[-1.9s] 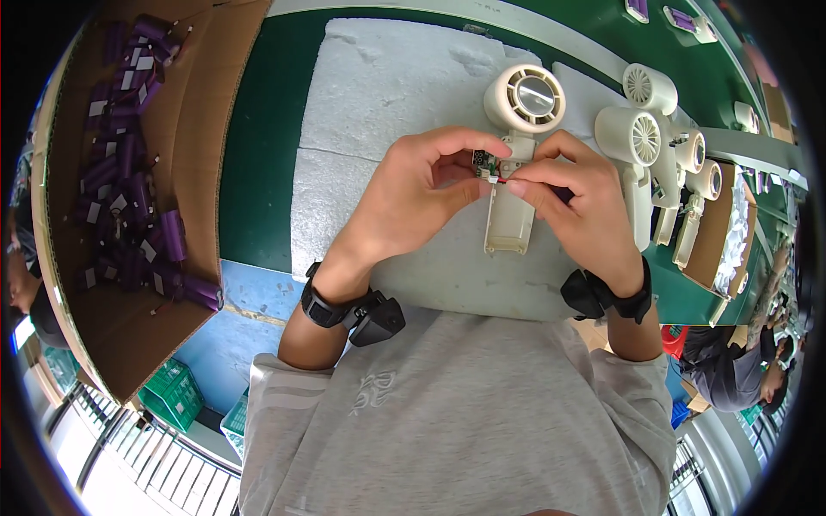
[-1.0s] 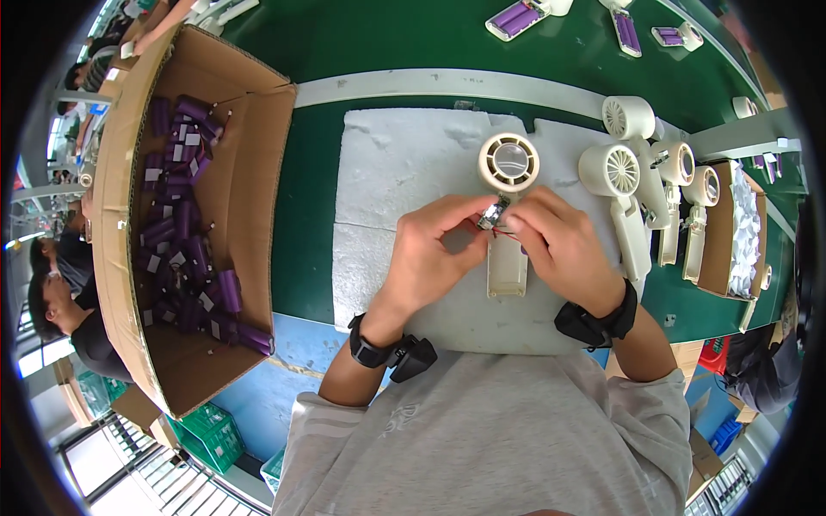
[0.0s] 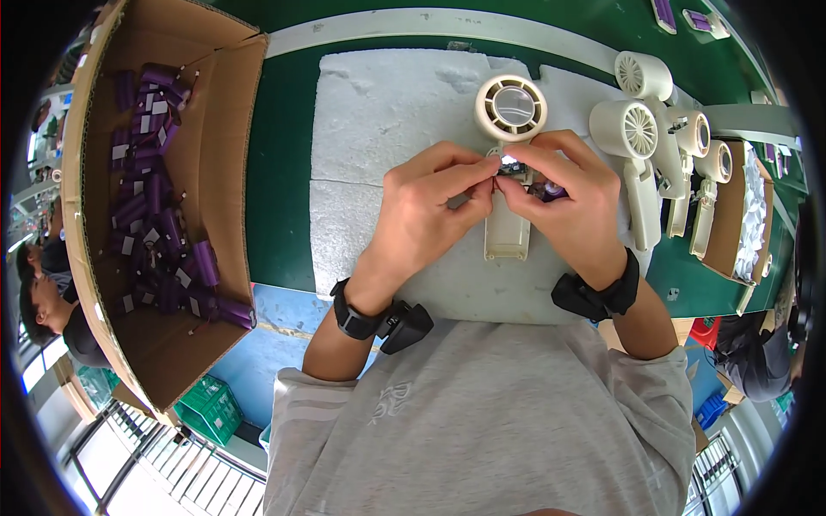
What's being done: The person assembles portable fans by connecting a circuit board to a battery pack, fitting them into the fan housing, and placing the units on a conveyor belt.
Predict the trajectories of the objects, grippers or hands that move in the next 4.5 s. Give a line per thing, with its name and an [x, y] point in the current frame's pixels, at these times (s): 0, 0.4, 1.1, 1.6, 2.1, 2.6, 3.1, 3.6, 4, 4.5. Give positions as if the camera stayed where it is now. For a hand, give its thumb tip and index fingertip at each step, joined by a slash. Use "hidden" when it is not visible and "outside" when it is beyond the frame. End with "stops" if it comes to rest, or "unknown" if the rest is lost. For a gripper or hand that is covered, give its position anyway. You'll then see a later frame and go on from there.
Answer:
purple battery pack: [551, 191] [562, 201] [561, 211] [570, 186] [553, 198] [547, 191] stops
left hand: [483, 183]/[496, 161] [485, 191]/[509, 156] [490, 185]/[514, 155] [484, 179]/[523, 165] [480, 192]/[502, 166] stops
right hand: [506, 181]/[510, 149] [522, 188]/[525, 168] [529, 187]/[529, 172] [537, 189]/[546, 172] [571, 216]/[578, 208] [558, 232]/[564, 226] [562, 227]/[566, 216] [556, 223]/[563, 217] [562, 227]/[565, 221] [565, 234]/[569, 231]

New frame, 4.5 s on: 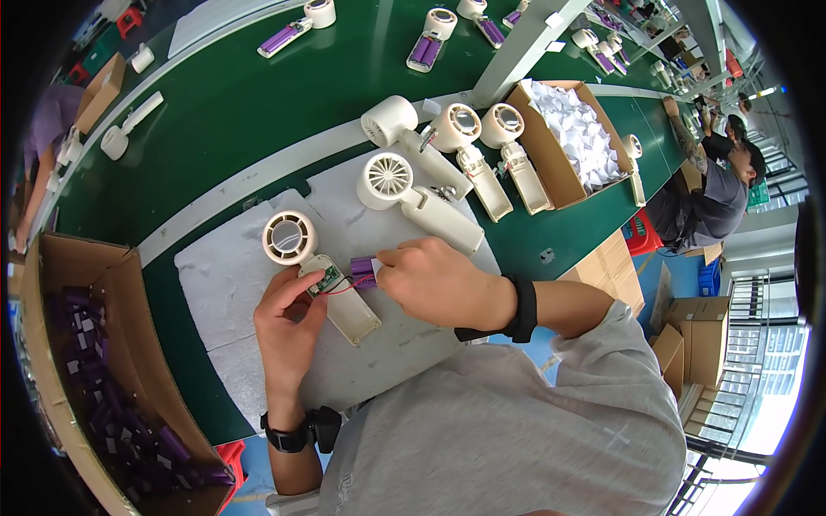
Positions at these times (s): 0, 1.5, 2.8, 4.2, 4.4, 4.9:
purple battery pack: [368, 272] [370, 268] [380, 316] [352, 307] [350, 305] [349, 312]
left hand: [320, 301]/[318, 271] [325, 296]/[324, 266] [337, 292]/[331, 263] [352, 312]/[334, 263] stops
right hand: [402, 288]/[402, 284] [389, 271]/[389, 265] [419, 349]/[357, 289] [390, 321]/[375, 302] [382, 321]/[358, 294] [385, 326]/[340, 292]

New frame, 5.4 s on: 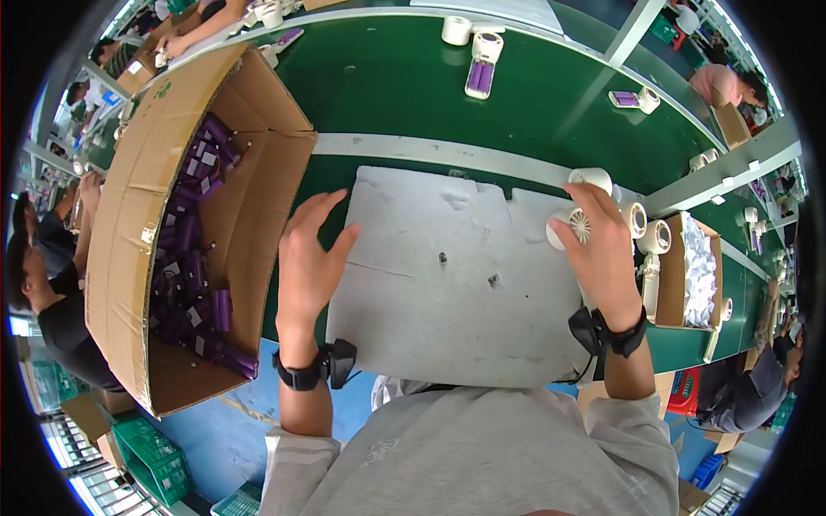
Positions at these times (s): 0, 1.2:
white fan housing: [469, 30] [499, 260]
left hand: [363, 222]/[350, 185] [481, 197]/[466, 212]
right hand: [564, 229]/[569, 186] [532, 276]/[534, 240]

